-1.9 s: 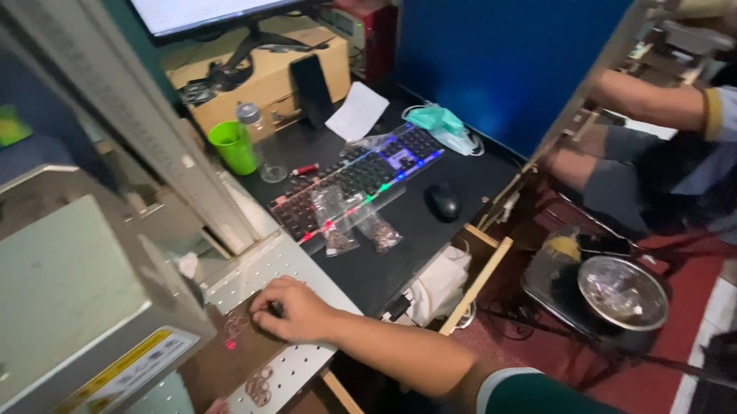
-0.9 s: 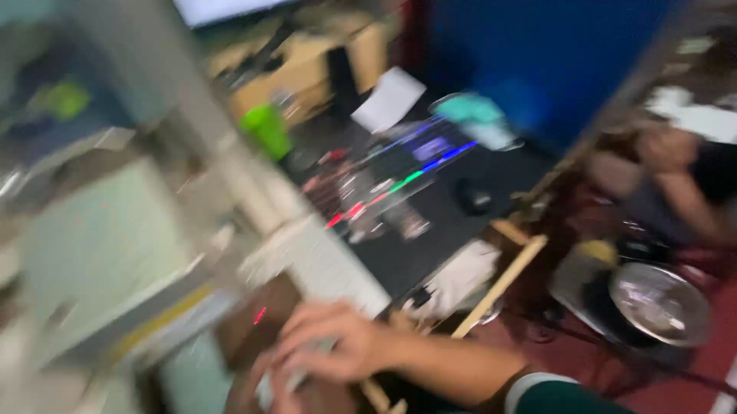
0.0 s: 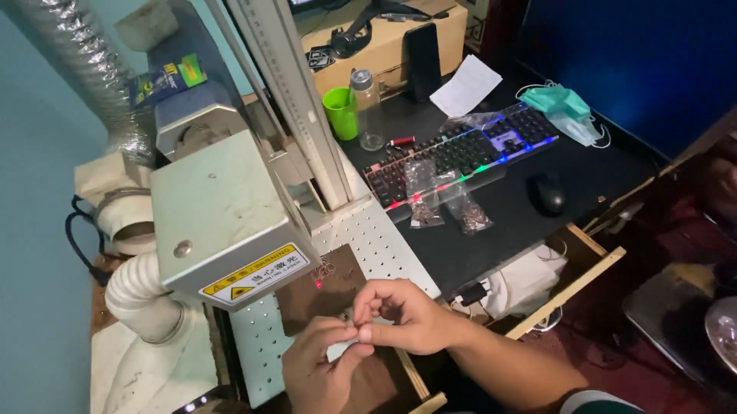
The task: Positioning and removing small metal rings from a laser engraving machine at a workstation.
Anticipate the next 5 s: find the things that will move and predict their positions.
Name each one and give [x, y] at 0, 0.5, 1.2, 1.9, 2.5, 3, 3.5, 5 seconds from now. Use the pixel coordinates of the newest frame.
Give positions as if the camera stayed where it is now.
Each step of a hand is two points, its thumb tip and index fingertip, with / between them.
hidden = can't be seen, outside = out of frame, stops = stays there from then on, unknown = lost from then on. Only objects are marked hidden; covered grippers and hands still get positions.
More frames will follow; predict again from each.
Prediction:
small metal ring: [356, 330] [362, 329] [364, 325] [355, 292] [347, 270] [346, 273] hidden hidden
left hand: [373, 340]/[359, 333] [355, 332]/[357, 326] [361, 334]/[360, 327] [331, 317]/[318, 308] [325, 319]/[302, 294] [324, 317]/[306, 297] [315, 294]/[301, 280] [300, 296]/[297, 285]
right hand: [359, 331]/[358, 322] [367, 330]/[358, 327] [369, 325]/[364, 326] [359, 293]/[355, 295] [352, 270]/[349, 267] [352, 272]/[349, 270] [338, 269]/[337, 264] [294, 288]/[305, 282]

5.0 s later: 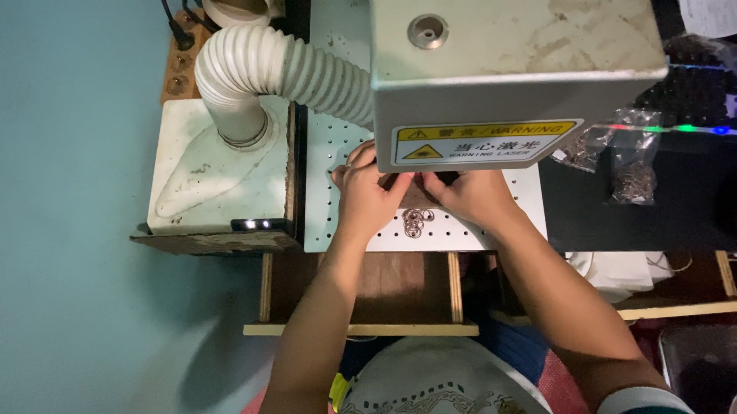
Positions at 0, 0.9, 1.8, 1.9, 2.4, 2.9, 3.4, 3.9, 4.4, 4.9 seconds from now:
left hand: [406, 173]/[407, 159] [406, 172]/[406, 160] [405, 175]/[403, 162] [405, 175]/[403, 163] [409, 175]/[400, 167] [389, 209]/[362, 171] [388, 205]/[366, 162] stops
right hand: [416, 163]/[428, 162] [419, 162]/[431, 164] [418, 160]/[431, 161] [418, 161]/[430, 161] [434, 171]/[439, 166] [461, 215]/[472, 180] stops

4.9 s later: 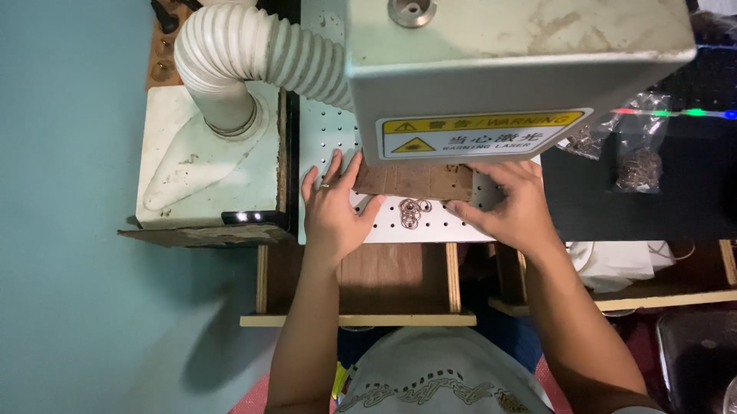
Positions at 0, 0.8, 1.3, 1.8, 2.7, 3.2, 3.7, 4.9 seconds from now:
small metal ring: [416, 159] [416, 159] [416, 159] [416, 159] [421, 224] [465, 304] [457, 302] hidden
left hand: [382, 199]/[358, 154] [383, 198]/[359, 153] [383, 198]/[358, 152] [381, 201]/[353, 153] [424, 243]/[413, 222] [444, 301]/[452, 294] [438, 291]/[446, 282] [381, 203]/[376, 180]
right hand: [457, 209]/[471, 171] [455, 209]/[471, 170] [458, 210]/[471, 168] [472, 188]/[490, 157] [425, 220]/[421, 217] [472, 300]/[502, 295] [465, 298]/[496, 295] [438, 215]/[438, 211]

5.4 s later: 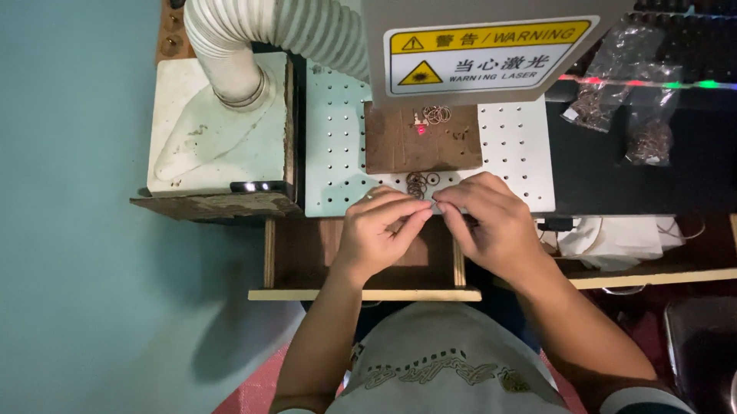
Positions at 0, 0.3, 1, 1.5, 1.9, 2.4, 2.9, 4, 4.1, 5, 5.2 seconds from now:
small metal ring: [435, 206] [437, 205] [433, 191] [428, 128] [420, 124] stops
left hand: [429, 210]/[430, 206] [427, 211]/[427, 206] [425, 189]/[426, 189] [407, 143]/[404, 133] [409, 132]/[409, 126] [408, 131]/[408, 126] [412, 133]/[412, 129] [409, 133]/[405, 123] [401, 140]/[392, 122] [390, 173]/[360, 128] [391, 176]/[360, 129]
right hand: [441, 201]/[433, 200] [438, 209]/[446, 196] [436, 185]/[445, 181] [437, 129]/[440, 127] [431, 129]/[428, 123] [430, 132]/[428, 127] [428, 133]/[429, 125] [432, 129]/[437, 122] [448, 129]/[457, 127] [460, 173]/[475, 130] [462, 173]/[474, 130]

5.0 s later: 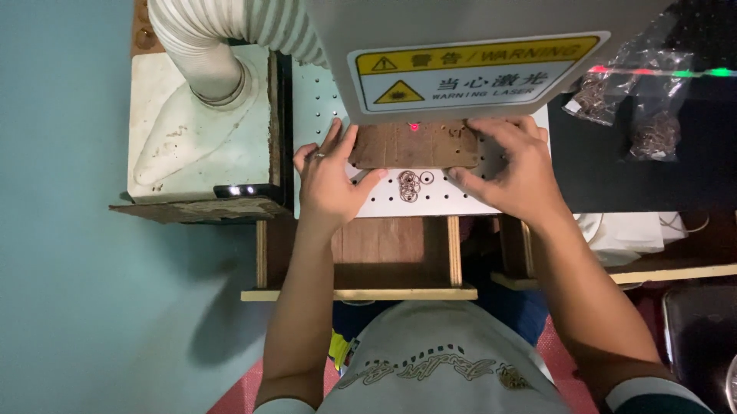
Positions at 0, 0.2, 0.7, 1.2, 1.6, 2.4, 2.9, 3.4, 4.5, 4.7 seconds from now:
left hand: [383, 173]/[351, 126] [384, 176]/[351, 127] [385, 173]/[353, 121] [385, 176]/[354, 124] [384, 178]/[353, 126] [385, 176]/[350, 122] [385, 175]/[350, 121] [385, 175]/[349, 121] [414, 189]/[421, 181] [413, 179]/[420, 162]
right hand: [457, 174]/[472, 128] [458, 173]/[472, 128] [456, 175]/[470, 127] [457, 175]/[469, 129] [455, 175]/[469, 128] [459, 176]/[473, 127] [487, 114]/[484, 95] [431, 110]/[430, 107] [416, 189]/[420, 183] [421, 179]/[425, 169]

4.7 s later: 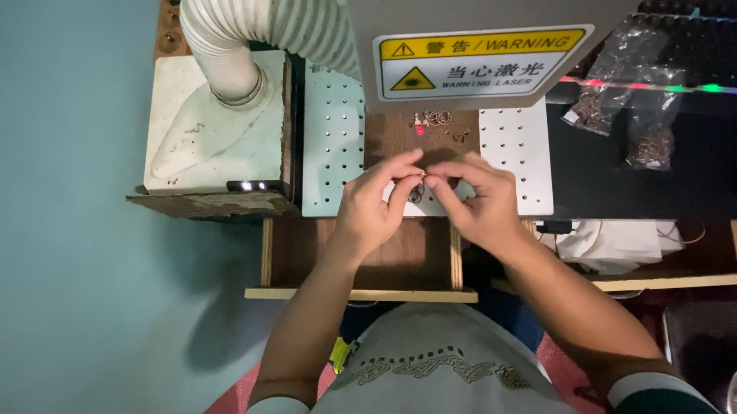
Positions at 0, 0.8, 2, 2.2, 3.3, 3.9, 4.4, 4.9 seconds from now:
small metal ring: [424, 176] [418, 129] stops
left hand: [418, 176]/[425, 159] [414, 136]/[409, 127] [394, 145]/[378, 123] [392, 179]/[357, 122] [385, 176]/[362, 125] stops
right hand: [425, 177]/[429, 167] [434, 129]/[434, 127] [461, 136]/[476, 126] [457, 176]/[477, 135] stops

